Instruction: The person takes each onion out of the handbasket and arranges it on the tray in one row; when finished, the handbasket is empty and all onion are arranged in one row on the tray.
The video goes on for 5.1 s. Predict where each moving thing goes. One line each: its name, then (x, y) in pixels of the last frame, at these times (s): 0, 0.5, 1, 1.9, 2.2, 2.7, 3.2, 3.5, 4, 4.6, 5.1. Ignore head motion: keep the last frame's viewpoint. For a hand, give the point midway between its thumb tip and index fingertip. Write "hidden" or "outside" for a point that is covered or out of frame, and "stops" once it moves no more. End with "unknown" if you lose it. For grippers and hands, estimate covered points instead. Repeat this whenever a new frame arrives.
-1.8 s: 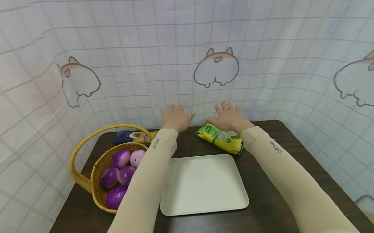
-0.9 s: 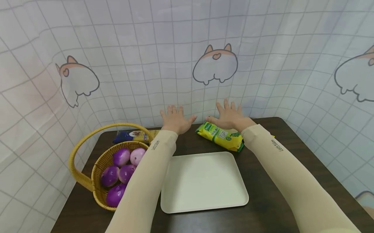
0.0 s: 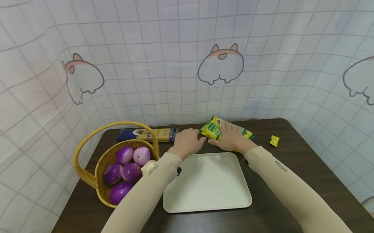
white onion: (149, 167) (149, 167) (149, 167) (149, 167) (149, 167) (149, 167) (151, 169) (151, 170) (149, 170) (178, 156) (191, 158)
left hand: (201, 135) (185, 149) (108, 136) (103, 163) (107, 164) stops
right hand: (212, 132) (205, 154) (198, 159) (195, 159) (191, 159) (171, 160) (153, 166) (151, 169) (149, 168) (178, 152) (190, 154)

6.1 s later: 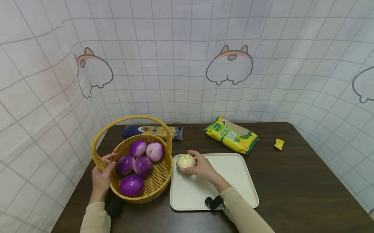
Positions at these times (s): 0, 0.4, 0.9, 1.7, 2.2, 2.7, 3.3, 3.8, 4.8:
right hand: (185, 158) (184, 159) (189, 157) (198, 155) (191, 152) (167, 163) (141, 172) (131, 179) (130, 181)

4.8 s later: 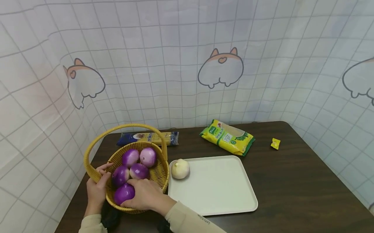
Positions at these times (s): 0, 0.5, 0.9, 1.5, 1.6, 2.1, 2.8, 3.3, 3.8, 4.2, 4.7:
deep purple onion: (125, 195) (125, 194) (125, 191) (129, 188) (133, 186) (163, 171) (191, 156) (198, 157) (206, 159) (206, 162) (203, 165)
right hand: (126, 190) (127, 189) (127, 187) (130, 185) (133, 183) (161, 168) (188, 154) (196, 154) (202, 155) (203, 159) (200, 162)

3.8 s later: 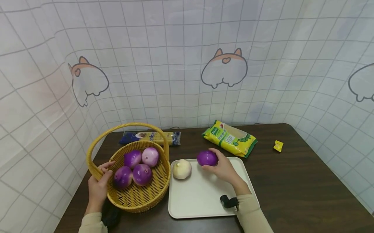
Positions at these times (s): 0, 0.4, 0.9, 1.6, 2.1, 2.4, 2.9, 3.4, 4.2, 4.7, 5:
deep purple onion: (207, 159) (208, 163) (205, 166) stops
right hand: (204, 156) (204, 159) (202, 163) (202, 165) (202, 164) (203, 162) (205, 150) (185, 159) (161, 173) (146, 174) (143, 170)

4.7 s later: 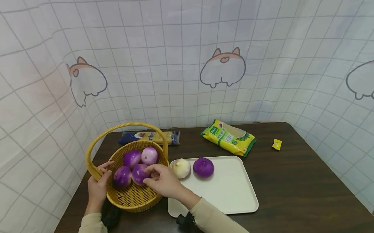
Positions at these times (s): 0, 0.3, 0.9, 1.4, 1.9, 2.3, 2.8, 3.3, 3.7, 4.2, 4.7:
purple and white onion: (141, 174) (141, 174) (140, 173) (139, 178) (138, 181) (137, 179) (140, 177) (151, 174) (160, 168) (178, 167) (195, 165)
right hand: (146, 173) (143, 170) (139, 170) (139, 175) (139, 178) (137, 176) (139, 172) (148, 169) (160, 165) (177, 164) (193, 162)

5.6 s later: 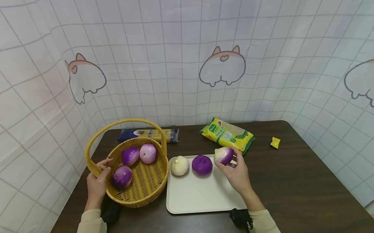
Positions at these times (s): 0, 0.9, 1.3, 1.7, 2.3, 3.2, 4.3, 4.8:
right hand: (221, 153) (224, 157) (224, 157) (224, 159) (226, 159) (232, 156) (198, 159) (165, 165)

